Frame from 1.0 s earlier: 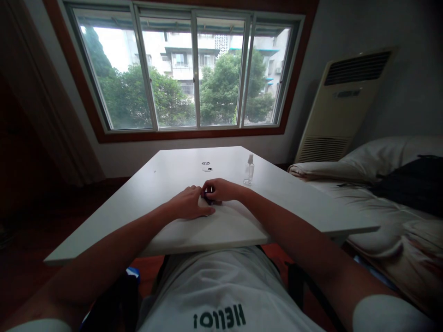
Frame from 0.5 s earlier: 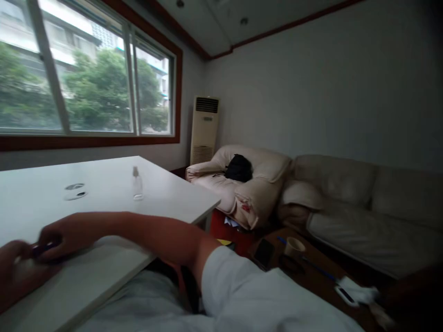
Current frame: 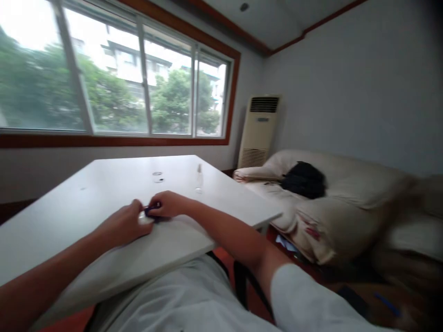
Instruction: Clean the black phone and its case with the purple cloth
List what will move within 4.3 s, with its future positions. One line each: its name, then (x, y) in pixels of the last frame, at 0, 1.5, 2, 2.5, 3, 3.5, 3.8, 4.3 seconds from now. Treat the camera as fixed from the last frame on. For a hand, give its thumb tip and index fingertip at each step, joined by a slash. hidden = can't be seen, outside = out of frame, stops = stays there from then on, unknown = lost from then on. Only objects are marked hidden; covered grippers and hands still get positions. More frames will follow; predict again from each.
black smartphone: (145, 218) (139, 215) (139, 195) (139, 197) (144, 189) (140, 194) (138, 188) (138, 193)
purple cloth: (152, 209) (149, 205) (157, 178) (154, 182) (121, 213) (151, 185) (125, 215) (152, 186)
left hand: (156, 218)/(148, 210) (138, 230)/(135, 210) (134, 193)/(144, 195) (132, 192)/(148, 194) (128, 188)/(137, 197) (127, 188)/(146, 193) (126, 188)/(138, 192) (130, 191)/(140, 189)
right hand: (147, 215)/(148, 212) (147, 207)/(144, 208) (159, 178)/(157, 174) (151, 184)/(147, 181) (127, 216)/(118, 214) (152, 187)/(149, 183) (132, 216)/(125, 214) (151, 187)/(148, 183)

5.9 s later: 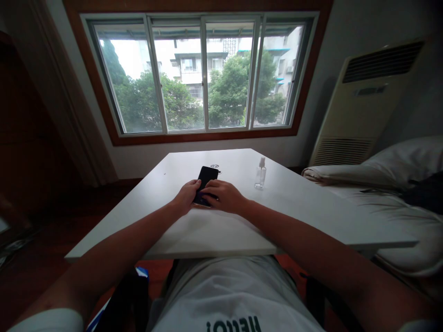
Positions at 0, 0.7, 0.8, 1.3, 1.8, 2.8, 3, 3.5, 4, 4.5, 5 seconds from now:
black smartphone: (206, 183) (205, 188) (205, 188) (206, 189) (201, 182) (211, 177) (210, 184) (208, 194) (207, 198) (206, 185) (204, 185)
translucent beige phone case: (213, 202) (213, 202) (213, 202) (213, 202) (213, 202) (213, 202) (213, 202) (213, 202) (207, 205) (206, 193) (203, 201)
purple cloth: (204, 196) (218, 179) (221, 176) (222, 173) (226, 177) (229, 178) (228, 181) (225, 190) (222, 195) (222, 186) (226, 186)
left hand: (204, 181)/(205, 184) (203, 181)/(205, 185) (204, 181)/(205, 185) (206, 182)/(207, 184) (199, 179)/(201, 178) (187, 170)/(189, 173) (193, 179)/(191, 181) (198, 190)/(196, 190) (198, 209)/(199, 190) (201, 185)/(199, 182) (192, 172)/(191, 177)
right hand: (206, 195)/(201, 192) (216, 182)/(212, 179) (220, 177)/(217, 175) (220, 175)/(217, 172) (228, 172)/(227, 168) (218, 184)/(223, 185) (221, 191)/(228, 187) (222, 204)/(225, 193) (218, 210)/(223, 199) (214, 198)/(221, 189) (215, 188)/(221, 188)

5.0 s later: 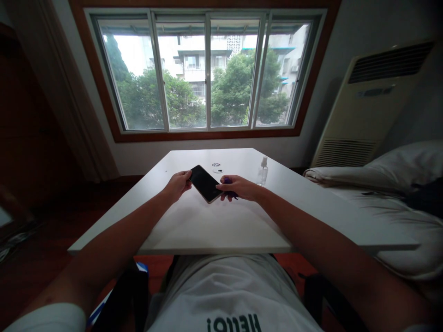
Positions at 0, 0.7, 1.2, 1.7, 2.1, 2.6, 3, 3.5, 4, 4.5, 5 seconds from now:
translucent beige phone case: (206, 198) (210, 190) (211, 198) (213, 199) (213, 198) (213, 196) hidden hidden hidden hidden hidden
left hand: (193, 170)/(193, 175) (209, 188)/(209, 187) (209, 190)/(207, 185) (210, 201)/(209, 194) (211, 199)/(208, 193) (211, 193)/(210, 188) (219, 209)/(224, 200) (218, 212)/(219, 200) stops
right hand: (217, 187)/(223, 187) (214, 183)/(219, 184) (228, 185)/(228, 181) (232, 180)/(231, 178) (235, 176)/(234, 175) (232, 172)/(233, 169) (215, 204)/(208, 194) (217, 214)/(213, 201) stops

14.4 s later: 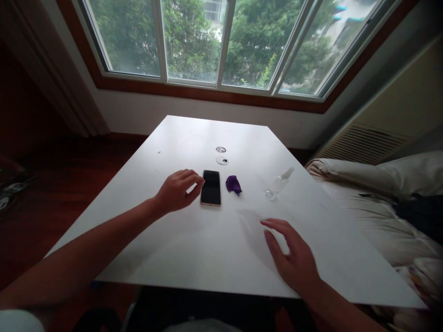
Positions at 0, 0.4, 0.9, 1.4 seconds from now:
left hand: (200, 187)/(203, 186) (186, 173)/(188, 174) (184, 174)/(187, 175) (192, 178)/(194, 180)
right hand: (270, 237)/(265, 226) (183, 317)/(163, 297) unknown

